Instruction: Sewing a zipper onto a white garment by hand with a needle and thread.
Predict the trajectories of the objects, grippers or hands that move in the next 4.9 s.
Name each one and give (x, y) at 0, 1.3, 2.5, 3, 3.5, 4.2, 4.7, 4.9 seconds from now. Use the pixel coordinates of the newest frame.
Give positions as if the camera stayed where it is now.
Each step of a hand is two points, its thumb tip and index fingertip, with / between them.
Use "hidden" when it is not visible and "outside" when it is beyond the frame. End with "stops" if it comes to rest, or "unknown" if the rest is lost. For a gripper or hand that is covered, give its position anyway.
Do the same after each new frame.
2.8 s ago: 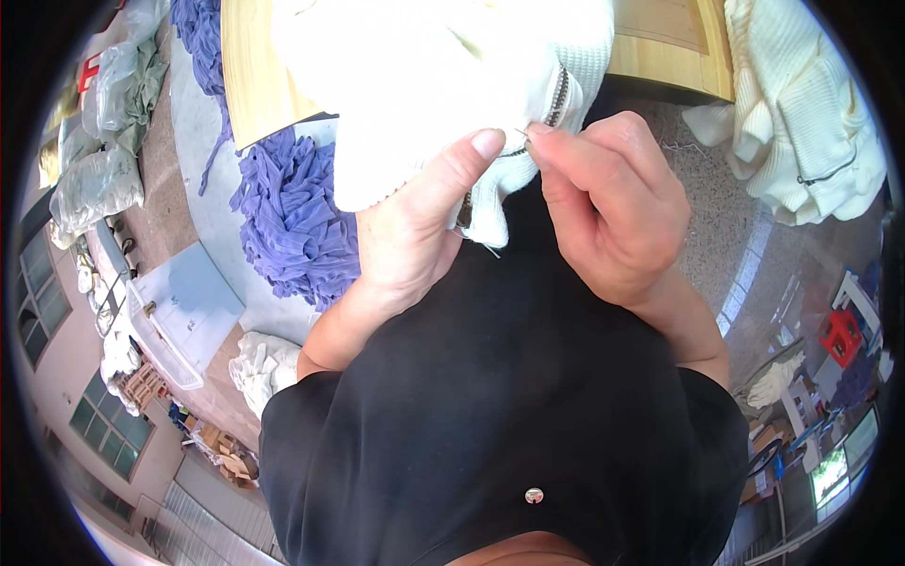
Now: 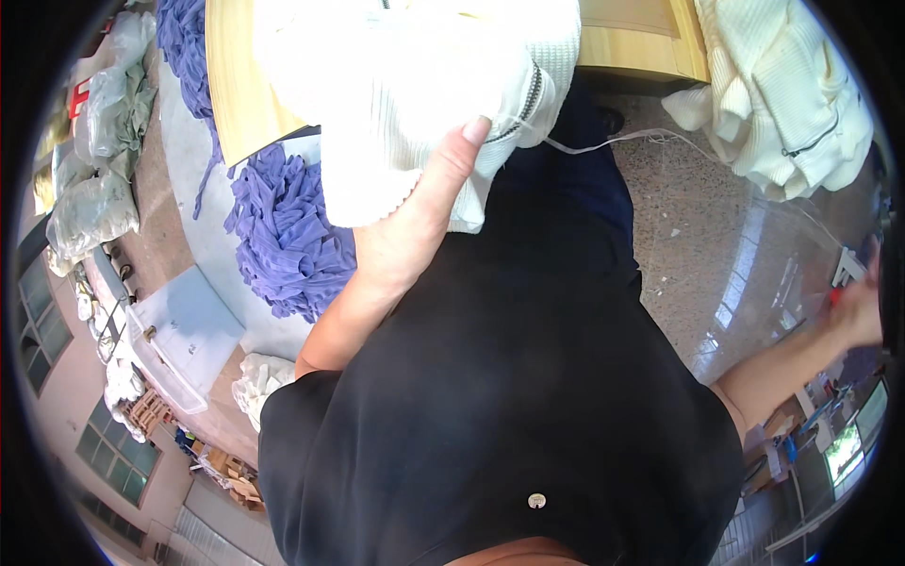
white knit garment with zipper: (424, 88) (417, 76) (419, 77) (420, 72) (425, 64) stops
left hand: (483, 123)/(460, 88) (472, 130)/(449, 100) (473, 133)/(454, 93) (476, 125)/(448, 79) (475, 127)/(440, 78) (464, 115)/(413, 56) (464, 112)/(421, 55) (457, 118)/(417, 62)

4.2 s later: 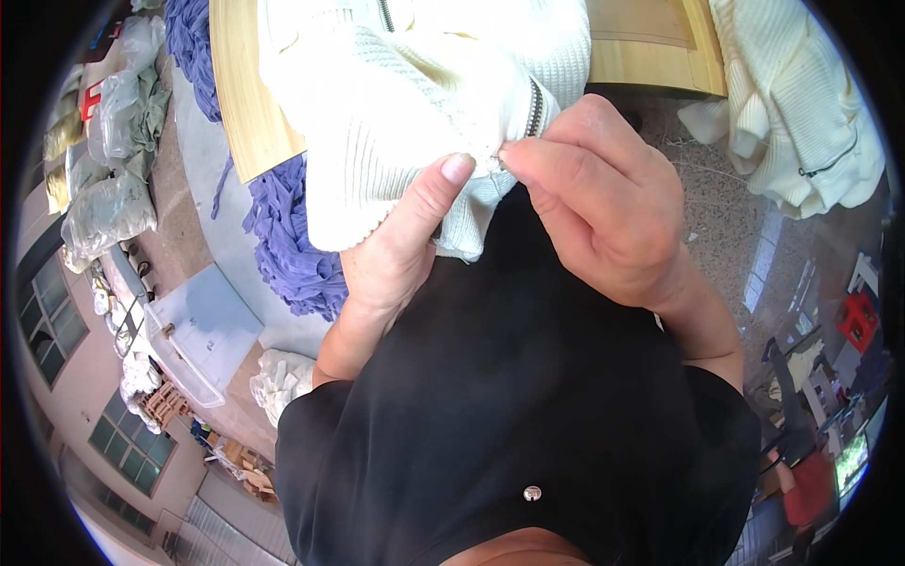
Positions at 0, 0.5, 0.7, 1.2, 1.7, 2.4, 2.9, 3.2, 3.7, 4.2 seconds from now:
white knit garment with zipper: (424, 99) (426, 94) (425, 96) (427, 98) (426, 96) (420, 106) (425, 109) (428, 106) (431, 121) (430, 124)
sewing needle with white thread: (496, 157) (497, 155) (495, 155) (496, 156) (498, 152) hidden hidden hidden (516, 193) (507, 182)
left hand: (463, 156)/(413, 87) (464, 153)/(421, 86) (458, 157)/(418, 91) (466, 165)/(419, 90) (465, 165)/(431, 102) (483, 176)/(477, 139) (473, 159)/(450, 124) (477, 167)/(452, 128) (471, 177)/(445, 124) (474, 185)/(456, 124)
right hand: (534, 165)/(515, 149) (537, 162)/(513, 147) (538, 169)/(511, 149) (533, 168)/(513, 151) (535, 166)/(513, 147) (503, 159)/(498, 149) unknown

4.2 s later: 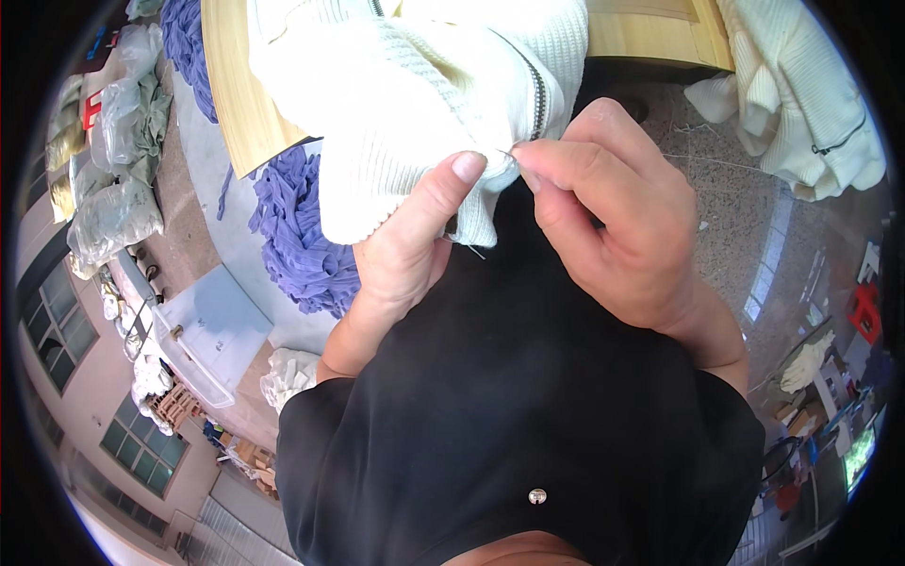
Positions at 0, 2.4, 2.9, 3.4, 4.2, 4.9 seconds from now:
white knit garment with zipper: (420, 96) (418, 78) (416, 78) (418, 78) (419, 74) (421, 71)
sewing needle with white thread: (506, 153) (497, 139) (499, 138) (501, 137) (505, 134) (511, 136)
left hand: (470, 158)/(449, 96) (458, 136)/(439, 80) (459, 141)/(442, 91) (460, 138)/(444, 91) unknown
right hand: (543, 171)/(524, 156) (542, 153)/(517, 138) unknown

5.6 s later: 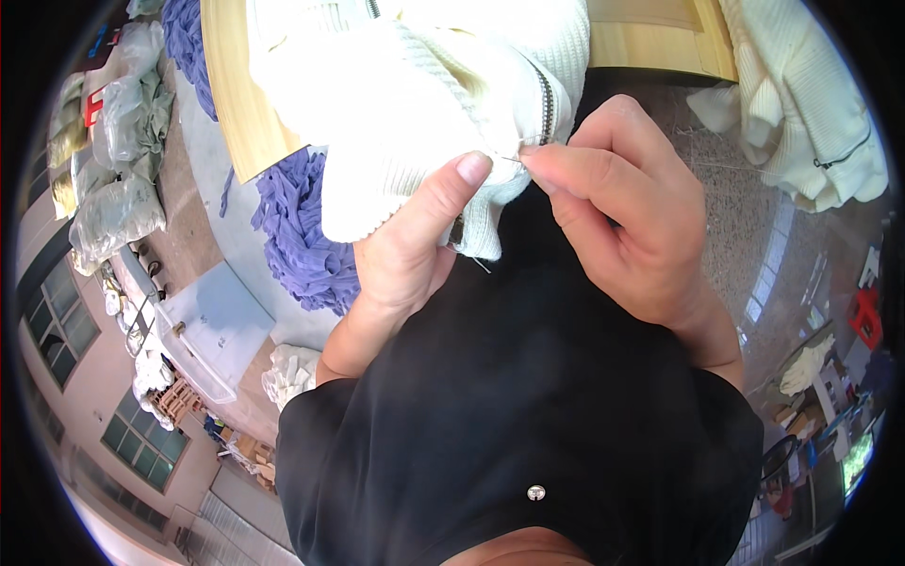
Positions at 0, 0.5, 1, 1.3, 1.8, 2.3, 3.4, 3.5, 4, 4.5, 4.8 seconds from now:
sewing needle with white thread: (512, 158) (510, 159) (515, 159) (519, 159) (512, 155) (511, 157) (494, 140) (495, 139) (483, 135) (502, 148) (511, 155)
left hand: (478, 161)/(458, 108) (476, 159)/(463, 110) (483, 153)/(465, 99) (492, 168)/(452, 86) (475, 161)/(445, 86) (471, 156)/(460, 108) (478, 172)/(466, 117) (483, 171)/(466, 117) (482, 171)/(466, 121) (478, 152)/(456, 101) (471, 150)/(454, 94)
right hand: (561, 172)/(534, 160) (557, 177)/(530, 159) (561, 179)/(533, 159) (554, 177)/(535, 162) (546, 175)/(527, 154) (544, 172)/(527, 154) (533, 150)/(547, 131) (523, 138)/(524, 134) (517, 142)/(515, 134) (564, 137)/(556, 125) (557, 170)/(539, 154)

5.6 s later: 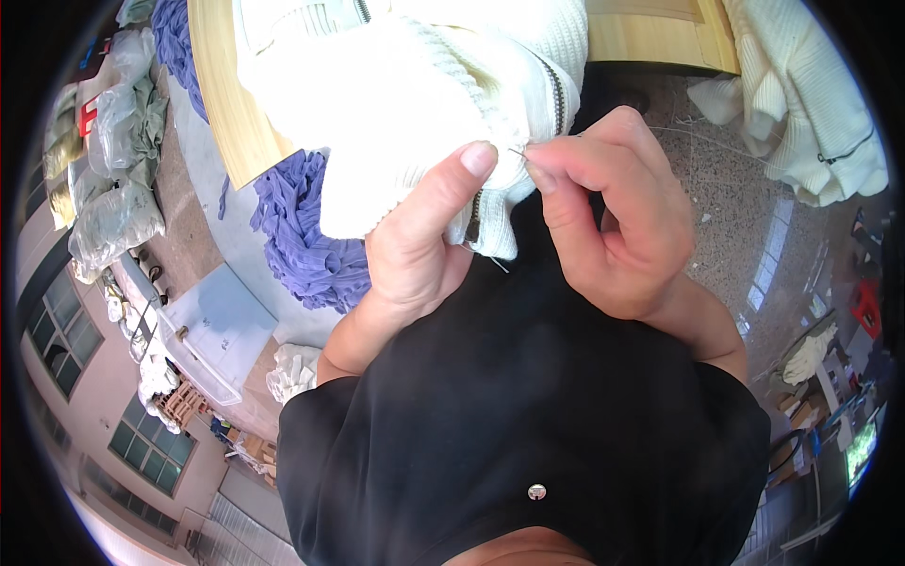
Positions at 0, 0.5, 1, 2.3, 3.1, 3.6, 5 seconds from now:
left hand: (480, 139)/(476, 92) (475, 159)/(461, 92) (469, 157)/(463, 105) (475, 141)/(456, 94) (477, 151)/(472, 102) (483, 147)/(480, 99) (482, 148)/(470, 109)
right hand: (551, 167)/(537, 152) (549, 168)/(539, 151) (546, 165)/(534, 152) (565, 162)/(535, 146) (558, 169)/(533, 148) (561, 169)/(541, 145) (625, 65)/(577, 91)

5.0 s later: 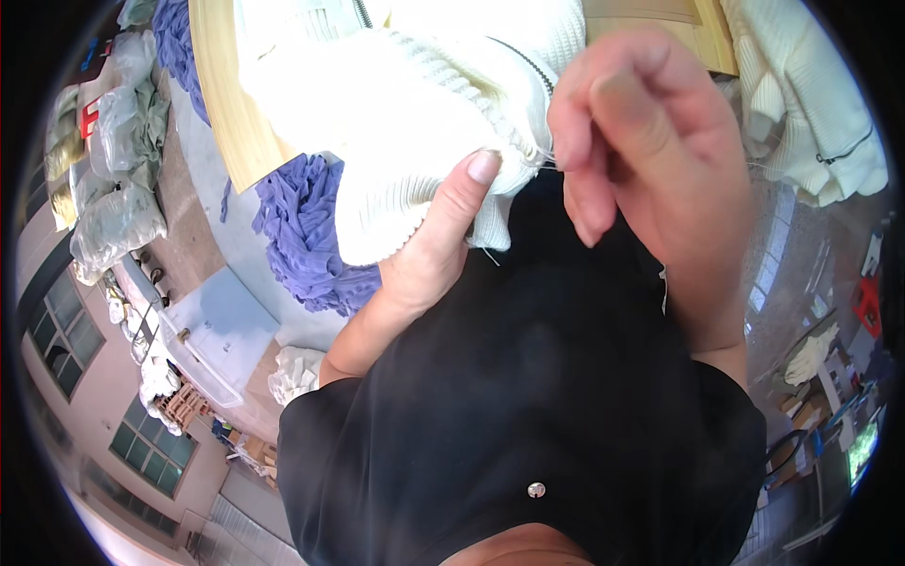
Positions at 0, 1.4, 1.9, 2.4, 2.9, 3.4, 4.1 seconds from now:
white knit garment with zipper: (419, 99) (417, 103) (420, 102) (419, 101) (420, 98) (404, 98) (396, 115)
left hand: (481, 153)/(468, 114) (488, 168)/(470, 115) (485, 164)/(466, 103) (487, 163)/(481, 110) (507, 178)/(499, 142) (547, 128)/(516, 93) (463, 157)/(452, 106)
right hand: (622, 70)/(574, 96) (541, 164)/(533, 151) (542, 167)/(528, 149) (543, 156)/(540, 148) (568, 100)/(560, 98) unknown

